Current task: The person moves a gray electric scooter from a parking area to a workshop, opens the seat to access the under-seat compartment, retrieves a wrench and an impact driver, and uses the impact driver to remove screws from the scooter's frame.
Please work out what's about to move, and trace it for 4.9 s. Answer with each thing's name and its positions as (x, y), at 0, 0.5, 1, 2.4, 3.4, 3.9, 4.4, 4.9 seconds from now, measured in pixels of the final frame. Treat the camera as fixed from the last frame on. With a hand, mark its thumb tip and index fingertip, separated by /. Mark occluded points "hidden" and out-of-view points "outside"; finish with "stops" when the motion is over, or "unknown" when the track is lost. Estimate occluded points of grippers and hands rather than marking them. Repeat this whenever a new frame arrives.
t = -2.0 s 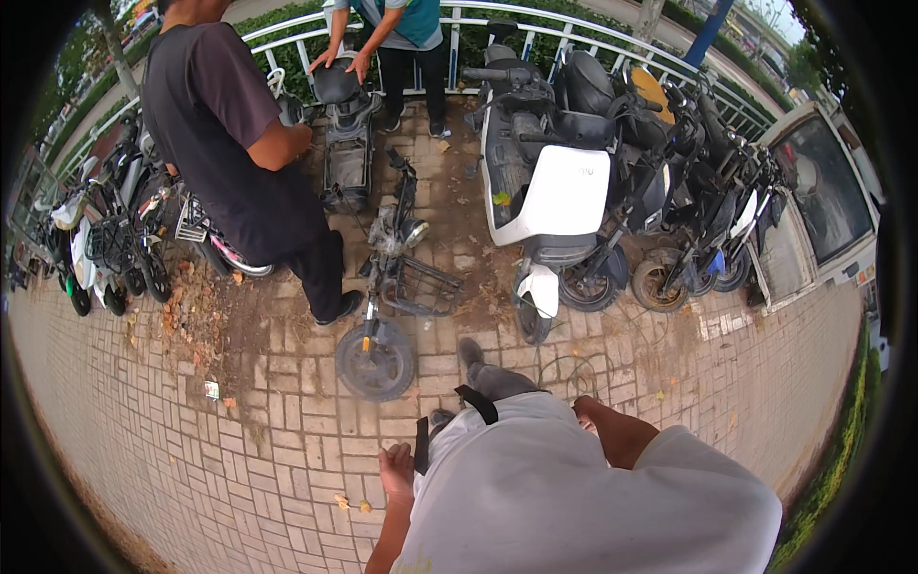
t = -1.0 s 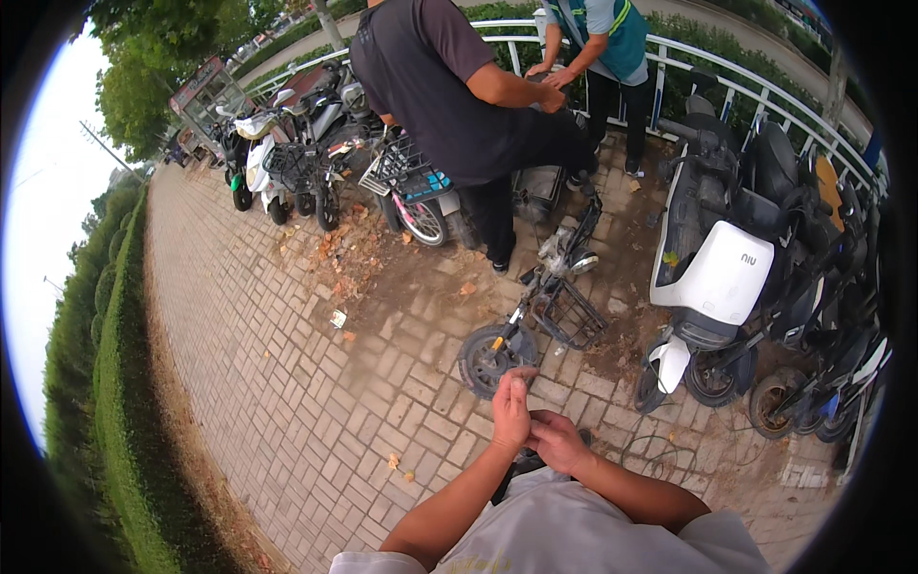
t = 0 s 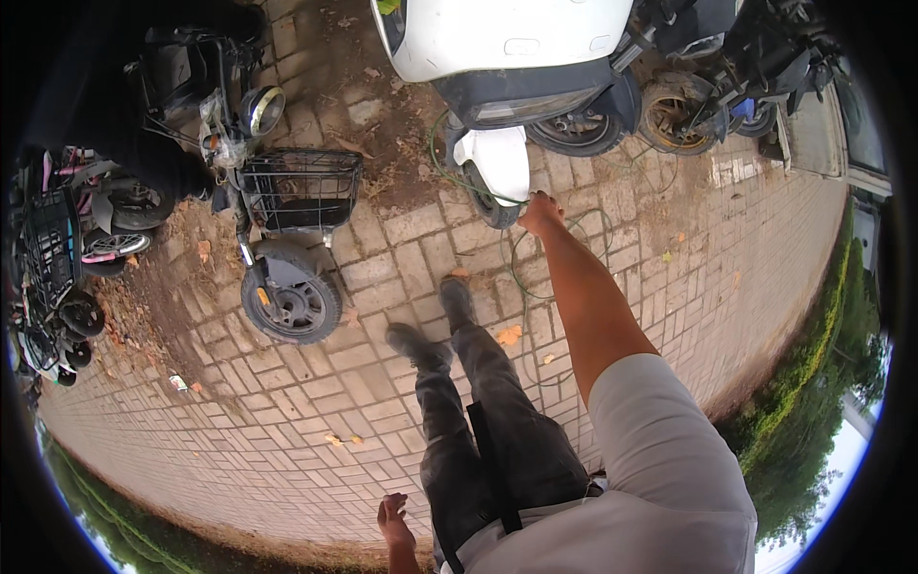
thin green cord: (538, 237) (525, 274) (441, 308) stops
left hand: (384, 497)/(400, 496) (425, 453)/(424, 443) (364, 517)/(380, 490) (154, 456)/(162, 452) (63, 313)/(65, 311) (61, 329)/(65, 321) (121, 425)/(125, 416) (176, 453)/(178, 439)
right hand: (518, 219)/(533, 199) (491, 380)/(492, 364) (407, 473)/(401, 440) (116, 406)/(130, 406) (165, 464)/(177, 462) (173, 472)/(186, 469) (191, 458)/(198, 449) (232, 505)/(231, 497)

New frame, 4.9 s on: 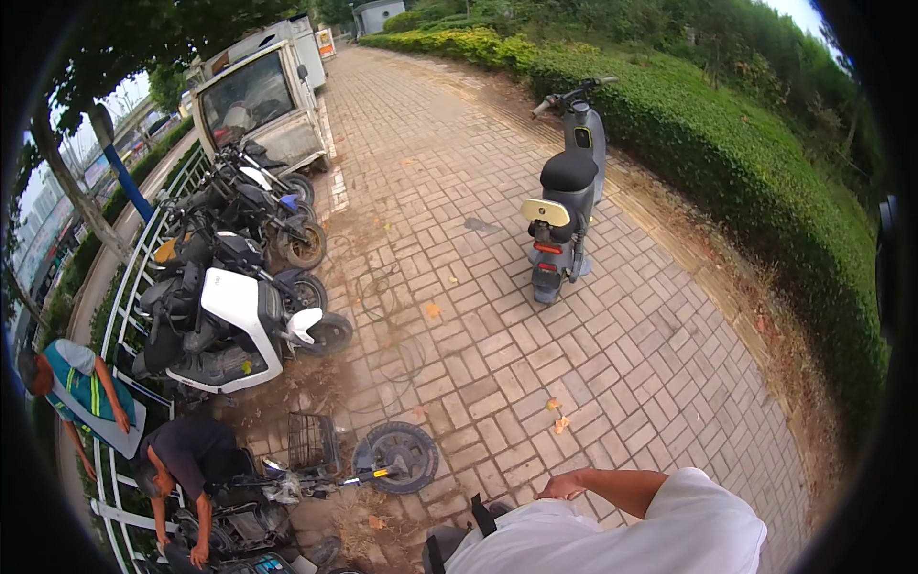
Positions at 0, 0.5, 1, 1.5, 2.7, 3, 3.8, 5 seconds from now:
gray electric scooter: (569, 194) (569, 194) (569, 194) (569, 194) (569, 194) (574, 190) (591, 165) (553, 113)
left hand: (420, 518)/(423, 521) (427, 444)/(425, 459) (523, 244)/(518, 247) (414, 289)/(414, 296) (505, 128)/(504, 133) (546, 130)/(542, 132) (575, 117)/(571, 116) (539, 89)/(535, 90)
right hand: (533, 500)/(543, 507) (536, 431)/(539, 439) (502, 255)/(488, 260) (484, 196)/(482, 211) (538, 208)/(544, 228) (567, 196)/(563, 222) (603, 197)/(594, 224) (570, 89)/(572, 94)

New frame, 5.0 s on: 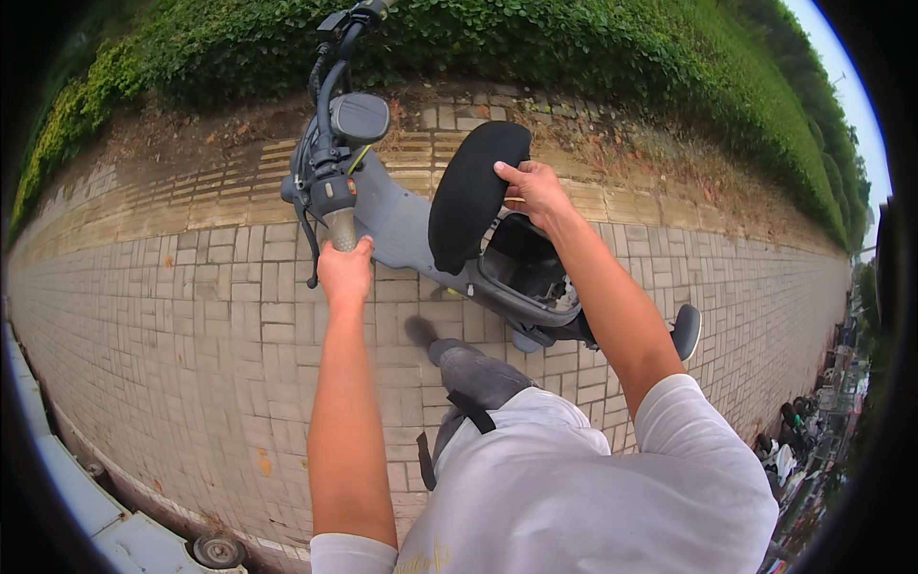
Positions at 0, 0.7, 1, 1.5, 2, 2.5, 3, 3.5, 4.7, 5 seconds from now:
gray electric scooter: (466, 258) (265, 209) (202, 211) (152, 220) (109, 225) (67, 231) (56, 236) (47, 239) (32, 240) (29, 240)
left hand: (368, 239)/(356, 250) (164, 238)/(160, 244) (116, 248)/(114, 252) (77, 260)/(75, 266) (56, 262)/(55, 267) (44, 258)/(44, 262) (36, 261)/(35, 262) (31, 258)/(29, 261) unknown
right hand: (496, 166)/(503, 173) (236, 131)/(253, 147) (199, 128)/(214, 138) (219, 252)/(233, 250) (125, 239)/(131, 233) (46, 204)/(47, 198) (35, 206)/(35, 200) (30, 208)/(30, 207) unknown

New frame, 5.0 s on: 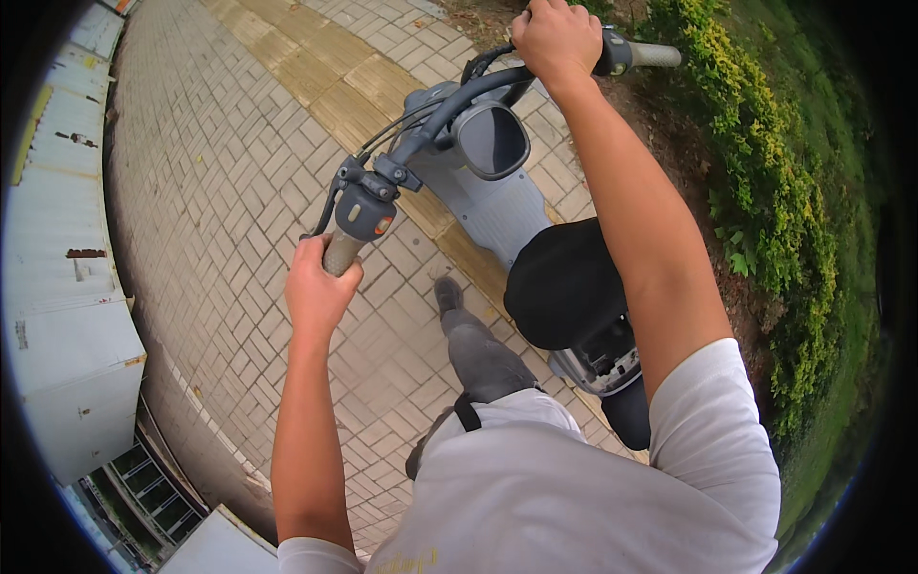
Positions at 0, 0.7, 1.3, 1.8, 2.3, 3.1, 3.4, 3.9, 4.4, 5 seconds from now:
gray electric scooter: (516, 244) (284, 12) outside outside outside outside outside outside stops
left hand: (354, 260)/(332, 243) (230, 44)/(224, 47) (200, 1)/(198, 4) outside outside outside outside outside stops
right hand: (525, 15)/(539, 16) outside outside outside outside outside outside outside stops

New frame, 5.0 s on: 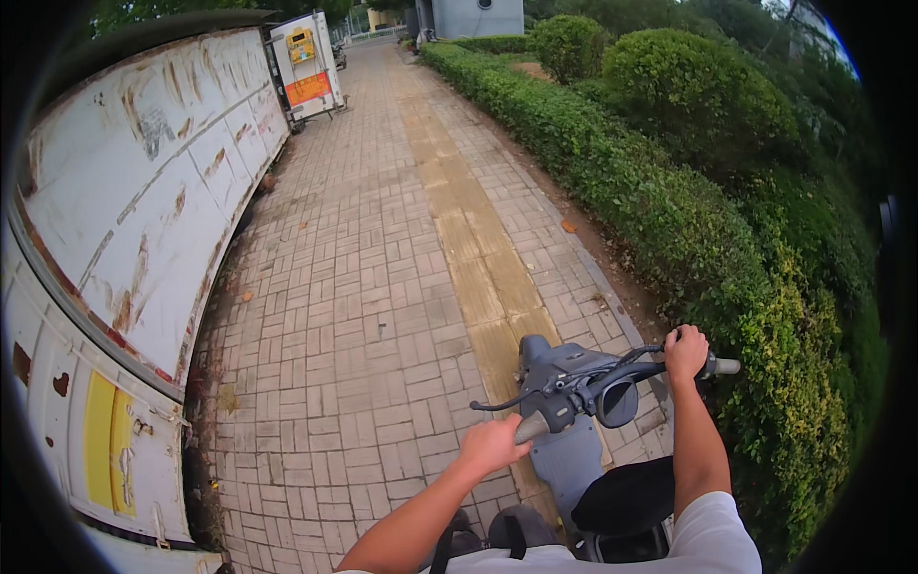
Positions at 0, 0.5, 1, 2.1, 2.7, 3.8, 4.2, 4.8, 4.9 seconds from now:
gray electric scooter: (578, 459) (512, 243) (466, 152) (424, 86) (413, 72) (394, 60) (385, 60) (375, 58) (372, 58)
left hand: (529, 447)/(514, 432) (470, 231)/(461, 228) (443, 152)/(436, 153) (407, 91)/(404, 90) (396, 77)/(394, 77) (384, 62)/(382, 62) (379, 61)/(376, 62) (369, 60)/(366, 61) (367, 61)/(365, 62)
right hand: (675, 332)/(679, 334) (578, 182)/(581, 183) (514, 116)/(516, 116) (448, 68)/(450, 68) (429, 59)/(431, 59) (408, 52)/(410, 52) (401, 50)/(402, 50) (386, 49)/(387, 49) (382, 49)/(383, 49)

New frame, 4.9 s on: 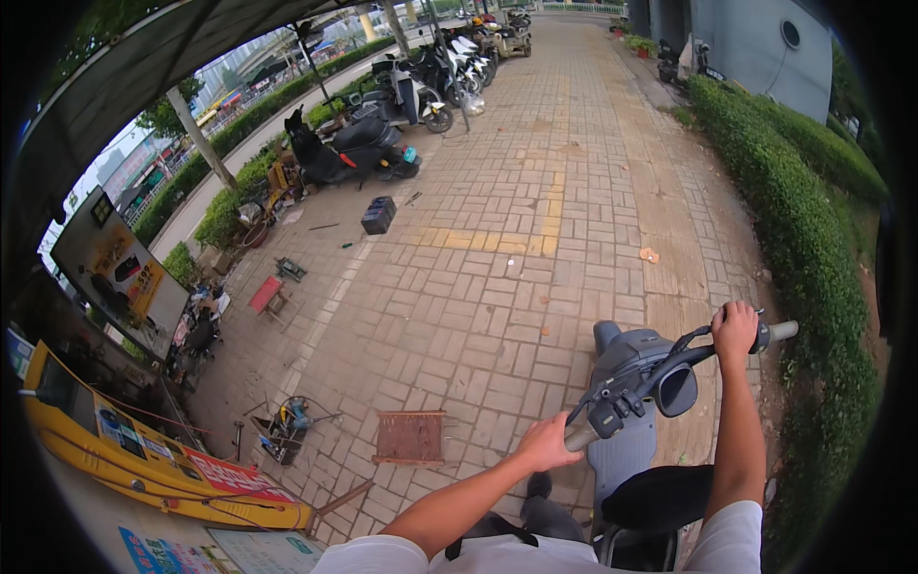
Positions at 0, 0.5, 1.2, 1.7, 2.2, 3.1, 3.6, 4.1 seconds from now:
gray electric scooter: (628, 438) (548, 282) (418, 200) (352, 191) (305, 193) (280, 186) (267, 194) (262, 192)
left hand: (580, 456)/(568, 418) (547, 327)/(521, 309) (426, 235)/(406, 235) (361, 213)/(342, 216) (294, 205)/(289, 208) (270, 206)/(264, 206) (259, 205)/(254, 203) (255, 205)/(250, 203)
right hand: (727, 312)/(731, 314) (583, 176)/(585, 174) (424, 138)/(425, 135) (353, 143)/(354, 141) (321, 148)/(323, 147) (296, 153)/(297, 152) (285, 154)/(286, 153) (275, 157)/(276, 156)

